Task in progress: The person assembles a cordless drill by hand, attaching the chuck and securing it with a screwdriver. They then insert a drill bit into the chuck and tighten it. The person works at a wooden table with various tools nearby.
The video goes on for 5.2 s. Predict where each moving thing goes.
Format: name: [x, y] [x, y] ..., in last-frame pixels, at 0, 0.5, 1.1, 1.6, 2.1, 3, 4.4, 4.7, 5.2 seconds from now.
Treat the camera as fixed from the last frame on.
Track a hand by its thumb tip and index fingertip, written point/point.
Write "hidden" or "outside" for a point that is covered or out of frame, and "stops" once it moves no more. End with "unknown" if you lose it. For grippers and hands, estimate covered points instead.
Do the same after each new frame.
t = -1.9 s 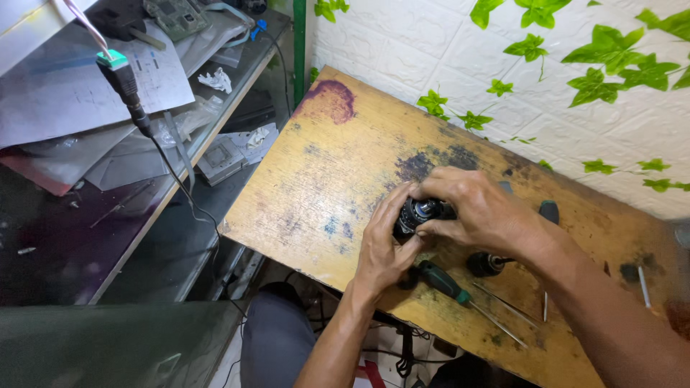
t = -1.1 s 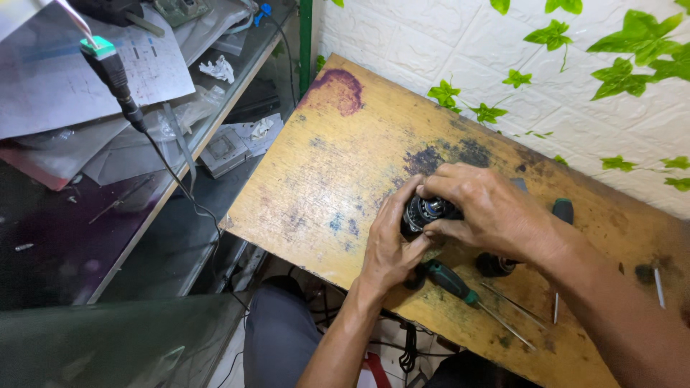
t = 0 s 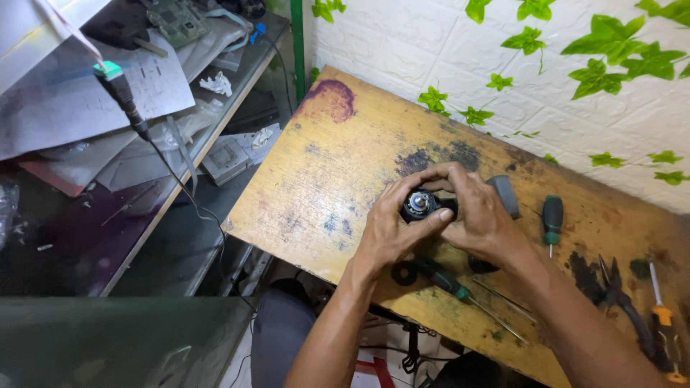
grey and black cordless drill: [427, 205] [427, 204] [424, 206] [424, 205] [439, 205] [442, 208] [448, 213] stops
black perforated round plate: [404, 274] [404, 274] [404, 274] [404, 274] [404, 274] [428, 266] [419, 204] stops
left hand: [452, 219]/[433, 173] [449, 218]/[435, 187] [435, 211]/[425, 189] [439, 214]/[430, 193] [451, 209]/[430, 191] [448, 210]/[431, 197] [434, 218]/[422, 199] [431, 221]/[423, 197] [428, 222]/[421, 200]
right hand: [430, 218]/[421, 175] [434, 229]/[425, 170] [420, 218]/[422, 189] [421, 221]/[421, 191] [419, 281]/[423, 266] [427, 282]/[428, 253] [417, 223]/[414, 188] [421, 224]/[411, 189] [420, 224]/[410, 193]

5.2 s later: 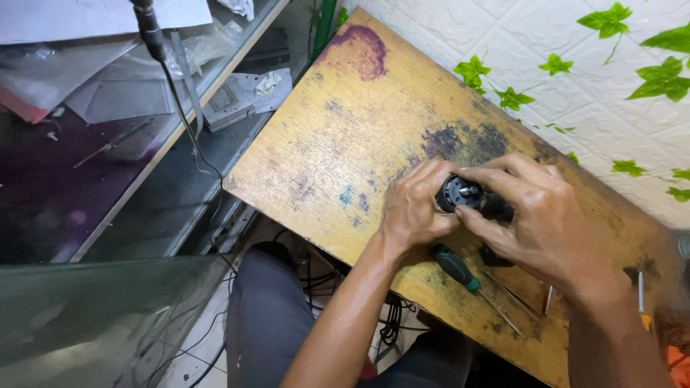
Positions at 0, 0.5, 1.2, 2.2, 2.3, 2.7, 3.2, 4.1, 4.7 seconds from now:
grey and black cordless drill: [487, 203] [490, 204] [482, 200] [486, 198] [484, 196] [446, 197] stops
left hand: [463, 207]/[458, 182] [460, 207]/[458, 184] [465, 205]/[458, 182] [475, 207]/[464, 178] [480, 206]/[465, 176] [478, 208]/[460, 181] [476, 206]/[457, 182] stops
right hand: [461, 210]/[455, 173] [463, 212]/[458, 174] [460, 213]/[455, 176] [472, 209]/[464, 175] [476, 204]/[466, 175] [466, 206]/[459, 182] [465, 208]/[456, 182] [462, 206]/[457, 187] [460, 205]/[457, 192]

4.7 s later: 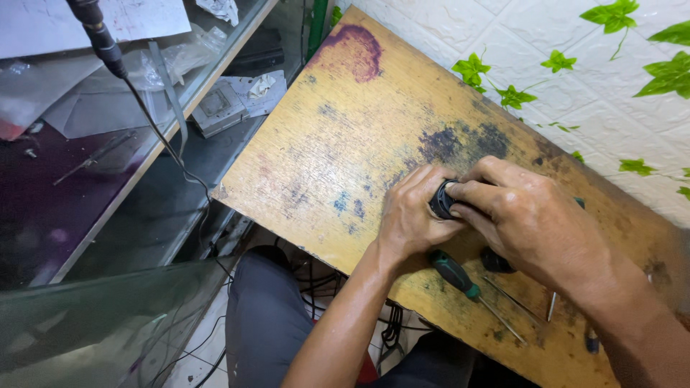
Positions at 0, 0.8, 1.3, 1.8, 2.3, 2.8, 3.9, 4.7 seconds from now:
grey and black cordless drill: [437, 204] [440, 208] [439, 207] [441, 207] [442, 205] [444, 203] [454, 203] [474, 205]
left hand: [468, 209]/[459, 186] [471, 209]/[459, 188] [458, 210]/[461, 185] [469, 210]/[461, 187] [476, 212]/[459, 188] [474, 211]/[458, 184] [475, 210]/[454, 182] [482, 213]/[463, 189]
right hand: [454, 212]/[451, 198] [452, 214]/[445, 194] [452, 219]/[449, 198] [462, 219]/[452, 186] [465, 212]/[459, 200] [461, 203]/[462, 197] [455, 218]/[438, 183] [464, 257]/[467, 241]

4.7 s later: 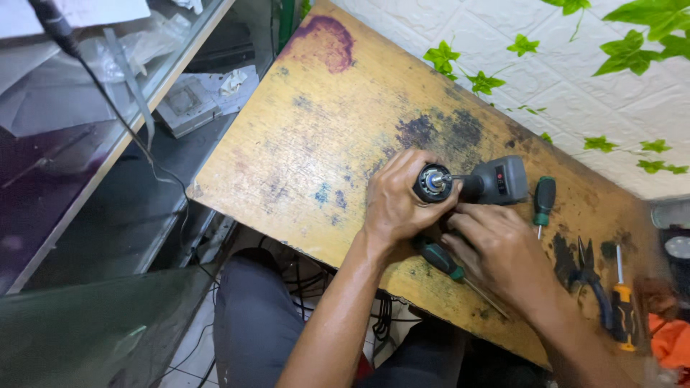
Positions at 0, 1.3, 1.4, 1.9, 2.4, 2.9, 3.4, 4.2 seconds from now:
grey and black cordless drill: [453, 184] [431, 184] stops
left hand: [462, 191]/[441, 170] [448, 186]/[438, 171] [448, 188]/[438, 173] [451, 196]/[438, 171] [461, 194]/[436, 174] [453, 194]/[438, 169] [453, 193]/[432, 170] [454, 199]/[435, 163]
right hand: [447, 238]/[448, 223] [441, 187]/[443, 176] [442, 188]/[443, 178] [436, 194]/[429, 178] [440, 192]/[431, 181] [441, 183]/[439, 185] [439, 186]/[433, 177] [438, 185]/[434, 182]

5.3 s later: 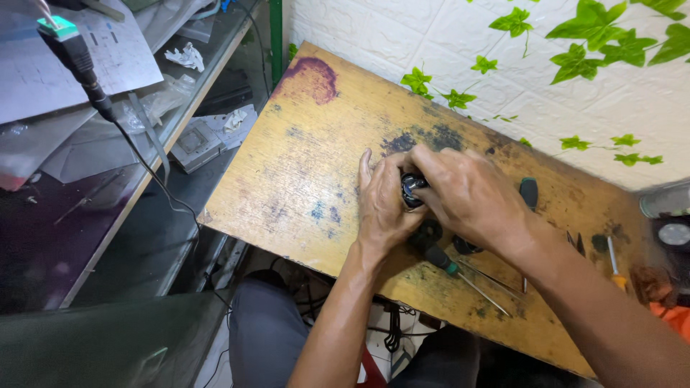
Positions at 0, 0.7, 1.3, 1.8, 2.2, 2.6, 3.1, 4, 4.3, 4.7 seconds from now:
left hand: [427, 195]/[415, 166] [425, 199]/[416, 179] [432, 206]/[411, 179] [420, 201]/[416, 179] [422, 199]/[418, 182] [435, 195]/[414, 177] [437, 197]/[413, 182] [426, 197]/[418, 173] [426, 196]/[415, 180] [438, 200]/[413, 177]
right hand: [419, 193]/[417, 171] [419, 197]/[416, 189] [417, 203]/[412, 194] [422, 203]/[422, 193] [421, 201]/[419, 191] [423, 198]/[413, 184] [418, 196]/[418, 193] [424, 193]/[426, 197] [419, 196]/[426, 198] [436, 206]/[432, 182]

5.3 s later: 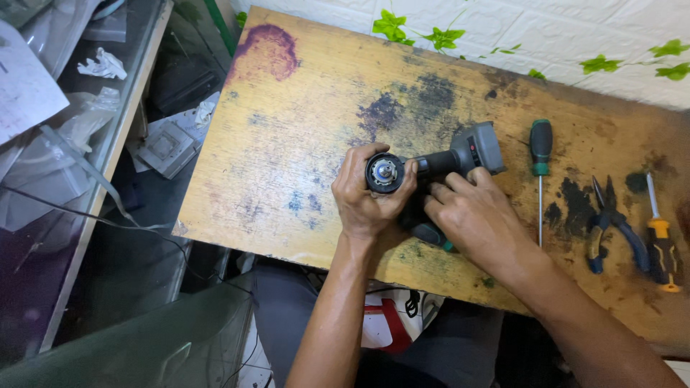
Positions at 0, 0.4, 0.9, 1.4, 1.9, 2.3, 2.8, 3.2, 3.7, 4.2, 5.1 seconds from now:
grey and black cordless drill: [415, 168] [412, 167] [412, 168] [388, 173] [410, 170] [400, 175] [389, 180] [388, 179] [389, 178] [382, 180] [379, 186]
black perforated round plate: [415, 207] [415, 207] [452, 195] [408, 169] [379, 171] stops
left hand: [413, 163]/[387, 152] [412, 162]/[386, 151] [412, 166]/[387, 151] [410, 172]/[385, 153] [400, 173]/[385, 156] [392, 173]/[381, 153] [391, 173]/[384, 155] [389, 175]/[385, 156] [398, 171]/[385, 154] [394, 170]/[384, 154] [399, 187]/[383, 146]
right hand: [435, 207]/[427, 203] [433, 215]/[435, 198] [454, 215]/[462, 174] [413, 195]/[414, 138] [390, 189]/[373, 144] [389, 193]/[370, 151] [387, 192]/[370, 159] [386, 195]/[372, 163] [389, 193]/[372, 156] [388, 190]/[369, 161] [393, 189]/[385, 167]

